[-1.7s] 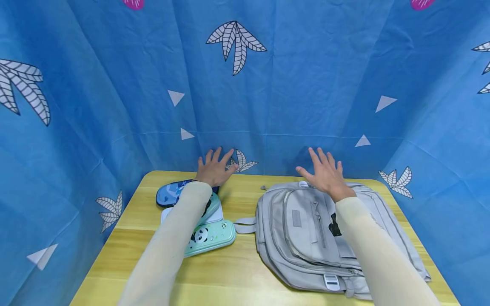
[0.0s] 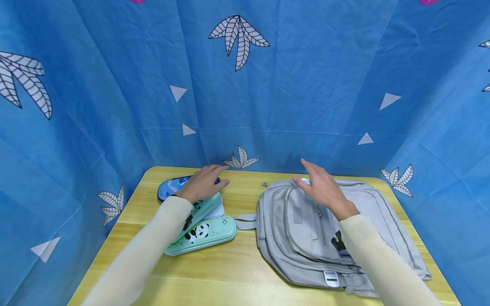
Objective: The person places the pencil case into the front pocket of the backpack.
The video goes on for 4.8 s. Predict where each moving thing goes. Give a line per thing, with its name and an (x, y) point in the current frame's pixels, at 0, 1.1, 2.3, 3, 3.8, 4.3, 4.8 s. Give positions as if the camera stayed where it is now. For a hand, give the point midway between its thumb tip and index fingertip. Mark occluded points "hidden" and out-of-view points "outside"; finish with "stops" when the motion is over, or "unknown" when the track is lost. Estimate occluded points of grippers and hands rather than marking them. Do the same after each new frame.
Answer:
mint green panda pencil case: (198, 211) (198, 211) (198, 211) (198, 211) (198, 211) (186, 211) (189, 209)
left hand: (231, 173) (213, 190) (191, 205) (185, 215) (184, 221) stops
right hand: (298, 168) (291, 187) (290, 207) (288, 221) stops

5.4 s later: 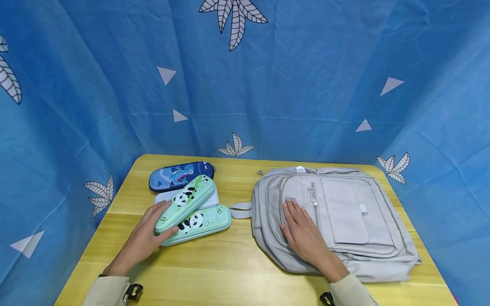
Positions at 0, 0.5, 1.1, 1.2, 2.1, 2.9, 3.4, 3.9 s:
right hand: (284, 213) (286, 211) (292, 205) (292, 205) (292, 203) (292, 206) (287, 211) (293, 208)

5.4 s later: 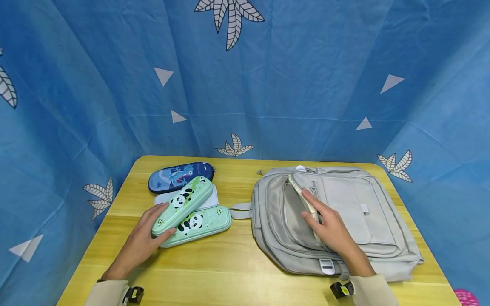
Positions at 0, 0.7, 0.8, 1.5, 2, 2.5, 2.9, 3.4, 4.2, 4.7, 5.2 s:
mint green panda pencil case: (183, 204) (182, 205) (182, 205) (188, 203) (203, 206) (221, 205) (239, 210) (261, 216) (277, 218) (286, 220) (290, 221)
left hand: (175, 213) (175, 213) (175, 213) (180, 213) (193, 213) (210, 213) (227, 217) (249, 222) (264, 223) (273, 224) (275, 224)
right hand: (303, 201) (308, 199) (309, 198) (314, 196) (317, 195) (319, 194) (322, 192) (327, 190) stops

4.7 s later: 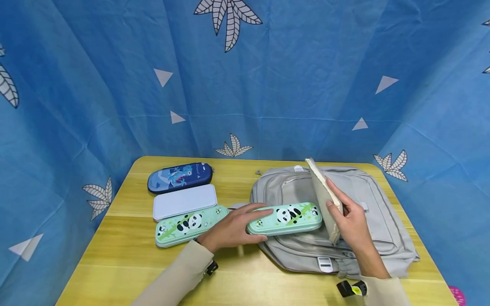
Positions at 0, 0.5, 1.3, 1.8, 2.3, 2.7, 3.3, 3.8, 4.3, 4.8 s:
mint green panda pencil case: (284, 218) (288, 219) (296, 220) (304, 220) (304, 219) (303, 219) (303, 219) (306, 218) (313, 217) (312, 219)
left hand: (272, 223) (274, 223) (281, 222) (289, 222) (289, 222) (282, 220) (274, 216) (274, 215) (286, 215) (296, 216)

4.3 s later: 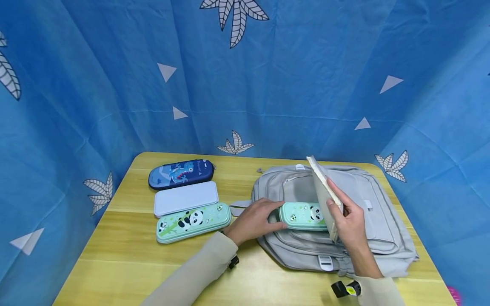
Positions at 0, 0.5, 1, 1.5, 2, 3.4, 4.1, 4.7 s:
left hand: (288, 213) (297, 214) (304, 214) (306, 214) (308, 215) (312, 217) stops
right hand: (329, 188) (327, 189) (328, 189) (329, 189) (330, 189) (339, 185) (334, 186) (352, 186)

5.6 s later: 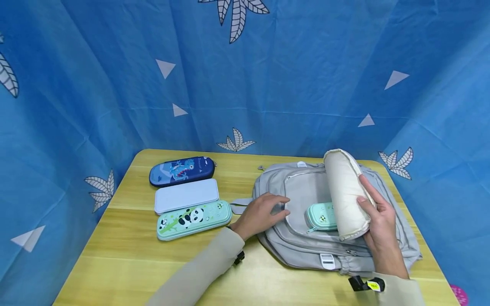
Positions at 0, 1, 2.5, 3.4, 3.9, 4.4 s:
mint green panda pencil case: (194, 219) (194, 219) (194, 220) (196, 220) (206, 210) (225, 203)
left hand: (291, 205) (229, 196) (185, 223) (183, 221) (192, 212) (211, 202)

